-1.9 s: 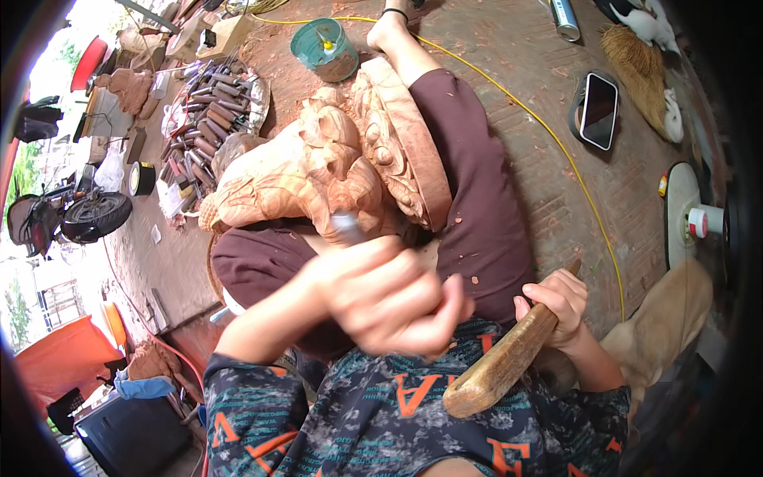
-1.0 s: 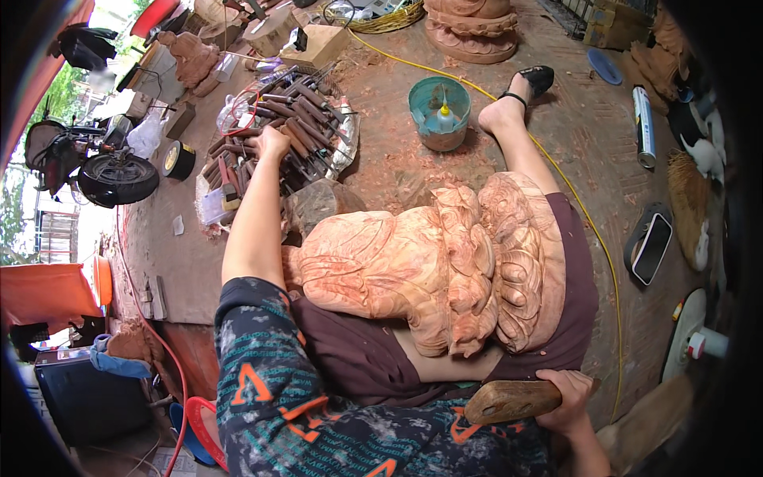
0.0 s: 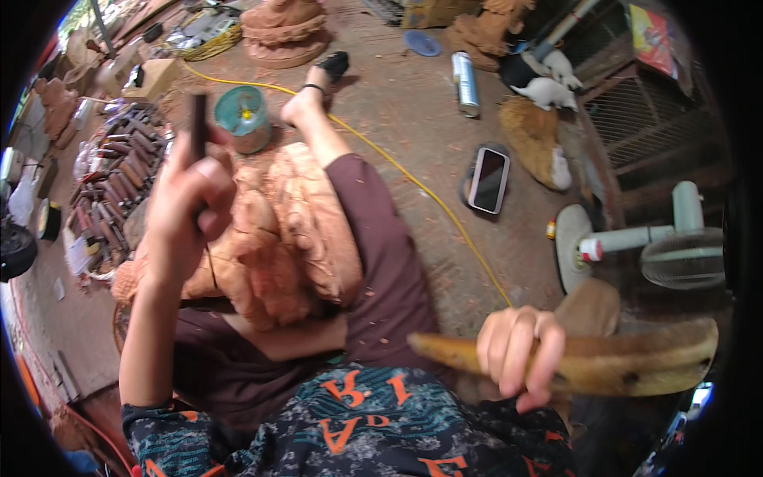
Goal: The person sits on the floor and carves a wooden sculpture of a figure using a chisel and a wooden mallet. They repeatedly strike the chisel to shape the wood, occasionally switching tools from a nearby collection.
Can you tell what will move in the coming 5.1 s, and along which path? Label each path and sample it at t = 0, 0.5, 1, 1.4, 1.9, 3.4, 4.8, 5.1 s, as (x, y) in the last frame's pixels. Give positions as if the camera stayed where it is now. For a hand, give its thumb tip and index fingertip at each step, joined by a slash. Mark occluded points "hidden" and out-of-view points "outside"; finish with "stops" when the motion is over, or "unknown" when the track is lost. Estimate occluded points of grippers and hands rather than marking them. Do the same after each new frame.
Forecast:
wooden mallet: (578, 361) (521, 476) (554, 369) (457, 335) (449, 350) (445, 353) (438, 366) (430, 356)
dark-handled narrow chisel: (199, 161) (359, 323) (338, 303) (331, 304) (327, 313) (320, 309) (315, 307) (311, 303)
left hand: (212, 167)/(230, 134) (381, 357)/(382, 343) (387, 344)/(370, 335) (383, 339)/(364, 332) (379, 351)/(357, 349) (373, 342)/(350, 343) (355, 360)/(341, 352) (337, 360)/(329, 348)
right hand: (527, 408)/(535, 392) outside (550, 417)/(572, 364) (466, 308)/(459, 313) (452, 309)/(455, 313) (448, 310)/(440, 322) (439, 320)/(431, 327) (442, 313)/(427, 320)

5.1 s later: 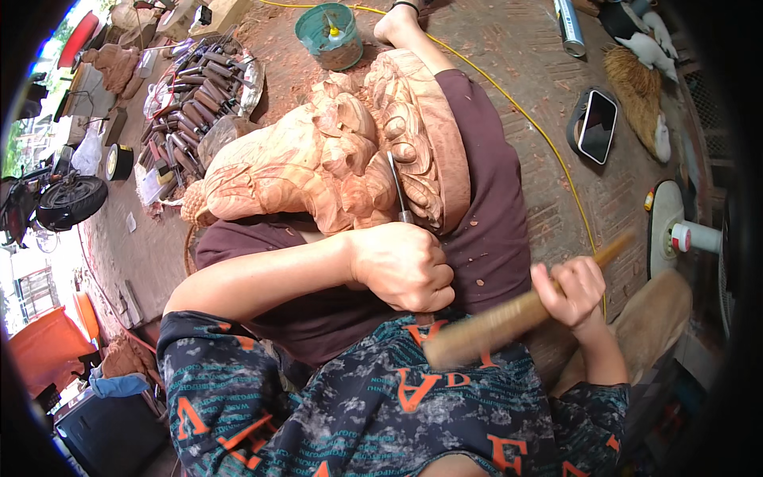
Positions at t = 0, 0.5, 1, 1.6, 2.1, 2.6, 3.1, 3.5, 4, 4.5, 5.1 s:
wooden mallet: (525, 311) (523, 331) (488, 317) (485, 321) (483, 318) (466, 314) (463, 311) (536, 175) (501, 18) (526, 50) (560, 90)
dark-handled narrow chisel: (408, 227) (413, 238) (501, 124) (529, 128) (331, 124) (334, 79) (346, 78) (338, 75) (354, 74) (308, 50) (332, 86)
left hand: (425, 297)/(420, 281) (432, 312)/(429, 296) (540, 145)/(556, 90) (549, 149)/(522, 85) (361, 79)/(396, 54) (268, 0)/(307, 10) outside/(329, 17) outside/(323, 7) outside/(340, 9) outside (272, 4)/(312, 31)
right hand: (547, 264)/(531, 268) (534, 279)/(534, 279) (492, 312)/(492, 287) (493, 310)/(494, 287) (494, 310)/(490, 286) (470, 318)/(472, 284) (473, 316)/(472, 281) (530, 239)/(550, 173) outside (453, 38)/outside (483, 70)/outside

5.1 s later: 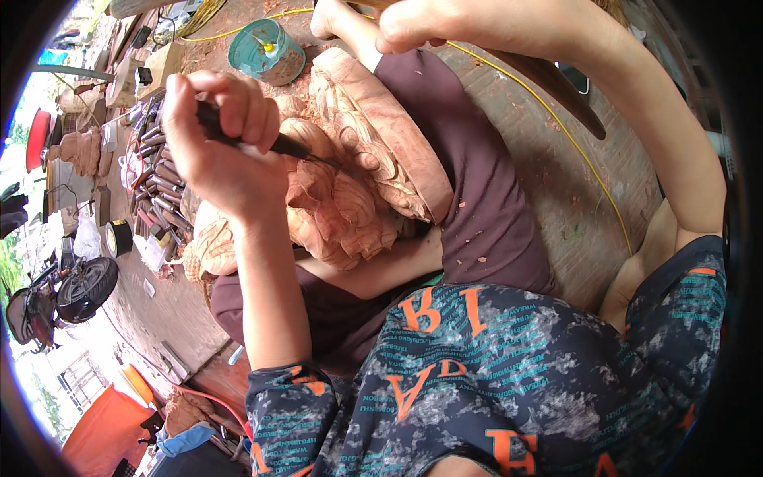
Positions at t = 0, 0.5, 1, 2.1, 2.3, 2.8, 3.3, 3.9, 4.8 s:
wooden mallet: (507, 54) (438, 94) (483, 100) (480, 91) (485, 84) (495, 68) (471, 71) (474, 62) hidden
dark-handled narrow chisel: (260, 137) (133, 126) hidden hidden hidden hidden hidden hidden hidden
long brown-handled gouge: hidden hidden hidden hidden hidden hidden (154, 157) (126, 123) (225, 137)
left hand: (166, 84)/(214, 93) (131, 117)/(129, 110) (171, 147)/(168, 142) (160, 174)/(164, 173) (177, 152)/(171, 148) (166, 152)/(170, 153) (153, 146)/(151, 152) (58, 120)/(82, 73) (151, 42)/(179, 16)
right hand: (397, 69)/outside (448, 143)/(429, 109) (493, 151)/(467, 120) (478, 131)/(473, 111) (484, 130)/(479, 92) (502, 142)/(498, 84) (470, 148)/(467, 73) (461, 135)/(452, 88) unknown

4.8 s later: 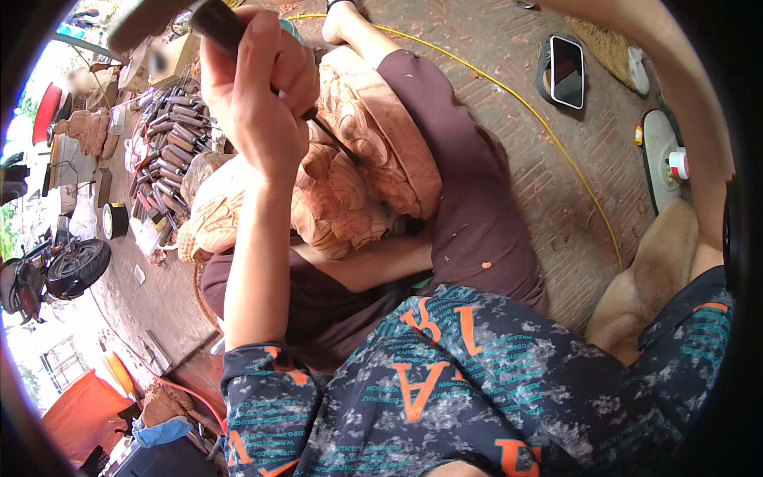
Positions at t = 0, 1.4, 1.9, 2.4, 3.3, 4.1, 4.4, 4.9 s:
wooden mallet: (149, 18) hidden hidden outside outside (616, 107) (617, 113) outside
long brown-handled gouge: (286, 89) (304, 105) (303, 94) (304, 114) (296, 102) (300, 96) (310, 85) (325, 89)
left hand: (252, 20)/(269, 9) (263, 18)/(288, 26) (256, 7)/(291, 24) (247, 2)/(280, 24) (245, 13)/(274, 28) (208, 7)/(303, 10) outside/(303, 26) outside/(322, 29)

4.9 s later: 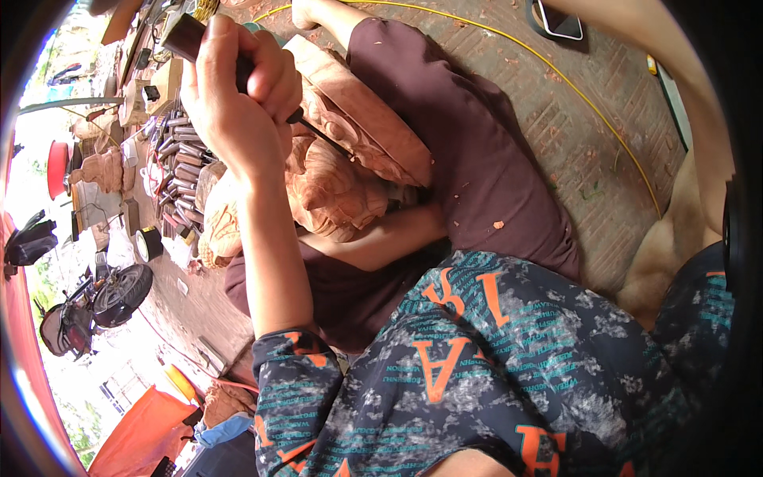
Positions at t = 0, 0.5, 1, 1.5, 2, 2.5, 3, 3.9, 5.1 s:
wooden mallet: (119, 14) (125, 18) (130, 22) (591, 63) (579, 36) (567, 13) outside (403, 35) (390, 37)
long brown-handled gouge: (268, 95) (198, 92) (228, 138) (228, 103) (268, 101) (257, 87) (262, 64) (234, 152) (198, 251)
left hand: (211, 23)/(246, 43) (160, 69)/(248, 58) (95, 130)/(184, 59) (159, 59)/(231, 53) (193, 47)/(245, 43) (188, 37)/(252, 51) (279, 22)/(302, 49) (260, 151)/(244, 142) (202, 247)/(201, 257)
right hand: outside outside (502, 1)/outside outside (516, 5)/outside (508, 4)/outside (491, 5)/outside (351, 31)/(361, 32) (330, 25)/(351, 27)

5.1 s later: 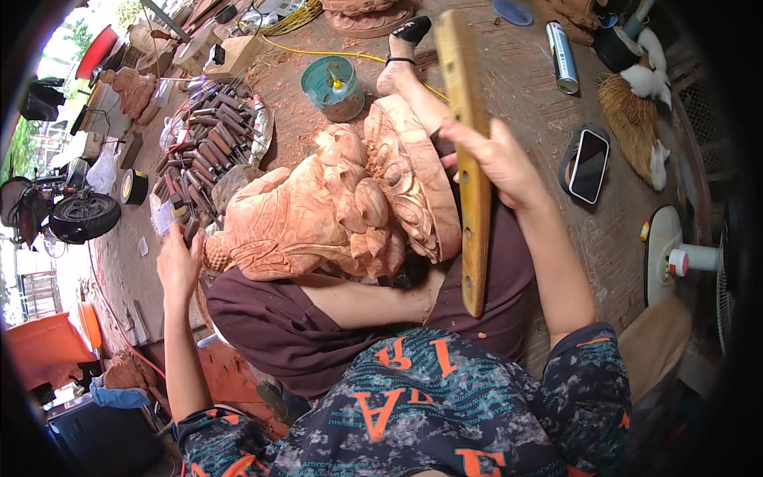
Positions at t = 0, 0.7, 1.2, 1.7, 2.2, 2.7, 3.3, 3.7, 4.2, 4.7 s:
wooden mallet: (471, 161) (529, 368) (531, 368) (535, 370) (526, 360) (530, 368) (546, 377) (537, 366) (535, 375) (524, 376)
long brown-handled gouge: (191, 229) (435, 293) (427, 282) (426, 284) (422, 271) (423, 275) (425, 273) (424, 264) (414, 283) (425, 277)
left hand: (196, 228)/(190, 236) (487, 340)/(479, 323) (486, 323)/(472, 313) (490, 328)/(467, 318) (488, 313)/(465, 301) (489, 322)/(469, 306) (494, 311)/(471, 298) (493, 294)/(473, 285) (476, 338)/(457, 321) (498, 321)/(479, 302)
right hand: (438, 127)/(443, 128) (526, 330)/(547, 320) (531, 318)/(541, 330) (534, 313)/(555, 316) (539, 309)/(549, 318) (546, 305)/(556, 311) (559, 308)/(569, 322) (561, 306)/(574, 310) (541, 312)/(556, 311) (542, 316)/(554, 324)

